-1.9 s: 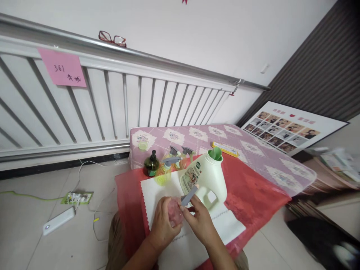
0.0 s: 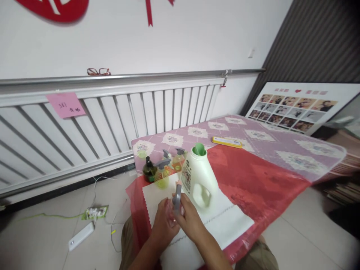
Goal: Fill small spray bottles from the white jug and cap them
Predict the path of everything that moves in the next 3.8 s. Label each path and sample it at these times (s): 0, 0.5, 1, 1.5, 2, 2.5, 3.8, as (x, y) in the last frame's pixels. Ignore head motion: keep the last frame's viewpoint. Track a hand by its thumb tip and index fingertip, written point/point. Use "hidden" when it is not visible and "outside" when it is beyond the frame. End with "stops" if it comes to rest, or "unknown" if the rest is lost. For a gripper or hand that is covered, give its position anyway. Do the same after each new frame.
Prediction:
right hand: (177, 211)/(171, 200) (175, 205)/(173, 195) (174, 204)/(174, 198) (172, 203)/(172, 198) (172, 203)/(172, 200) (174, 205)/(173, 202) (169, 206)/(176, 200)

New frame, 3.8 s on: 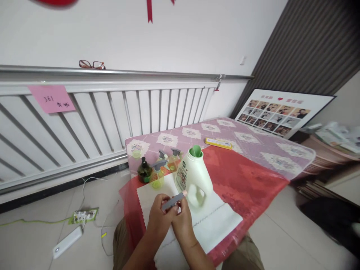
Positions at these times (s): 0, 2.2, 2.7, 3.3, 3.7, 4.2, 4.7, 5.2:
translucent pink spray bottle: (167, 209) hidden (177, 220) (177, 224) (175, 221) (174, 219) (178, 225) (177, 223)
grey spray head with peach trigger: (174, 201) (179, 202) (197, 206) (200, 212) (197, 211) (194, 212) (196, 212) (190, 202)
right hand: (165, 207)/(172, 201) (174, 209)/(173, 206) (185, 211)/(182, 197) (188, 218)/(184, 204) (186, 217)/(186, 206) (183, 212)/(187, 206) (181, 209)/(183, 203) (183, 210)/(176, 209)

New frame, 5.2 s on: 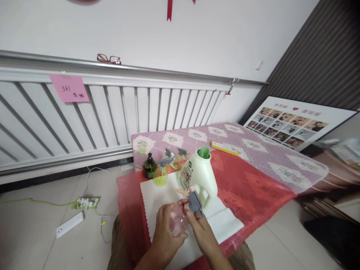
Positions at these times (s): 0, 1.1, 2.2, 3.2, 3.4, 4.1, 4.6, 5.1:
translucent pink spray bottle: (178, 220) (175, 211) (163, 212) (166, 212) (167, 212) stops
grey spray head with peach trigger: (194, 202) (188, 198) (172, 200) (174, 200) (175, 200) (176, 198) stops
left hand: (178, 234)/(174, 206) (175, 225)/(173, 198) (168, 216)/(168, 202) (172, 211)/(172, 203) unknown
right hand: (187, 208)/(179, 207) (182, 206)/(177, 198) (169, 208)/(164, 197) (172, 209)/(168, 200) (171, 206)/(167, 201) (171, 206)/(169, 202) (169, 205)/(174, 202) (168, 203)/(174, 202)

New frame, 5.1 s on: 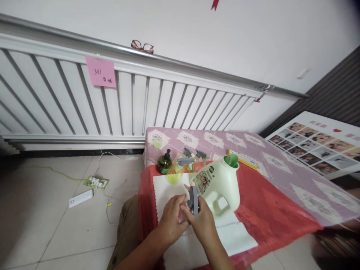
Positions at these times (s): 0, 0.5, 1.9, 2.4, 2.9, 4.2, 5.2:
translucent pink spray bottle: (182, 211) (181, 211) (180, 212) (182, 215) (187, 214) hidden (187, 219)
grey spray head with peach trigger: (193, 200) (193, 203) (193, 203) (201, 206) (211, 209) (209, 210) (208, 208)
left hand: (185, 220)/(186, 197) (186, 215)/(189, 201) (183, 226)/(182, 198) (182, 229)/(183, 202) (183, 224)/(183, 200) unknown
right hand: (184, 204)/(190, 205) (187, 210)/(189, 207) (190, 208)/(185, 203) (194, 212)/(192, 207) (200, 211)/(200, 206) (202, 214)/(196, 199) (200, 212)/(197, 203)

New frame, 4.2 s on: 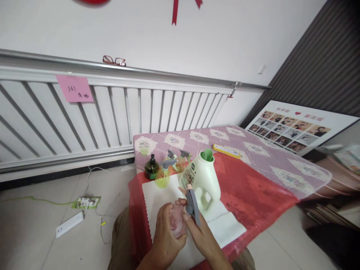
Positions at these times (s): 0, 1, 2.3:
translucent pink spray bottle: hidden (176, 219) (190, 243)
grey spray head with peach trigger: (192, 205) (190, 203) (206, 210)
right hand: (185, 211)/(180, 197) (182, 209)/(181, 201) (205, 226)/(194, 218)

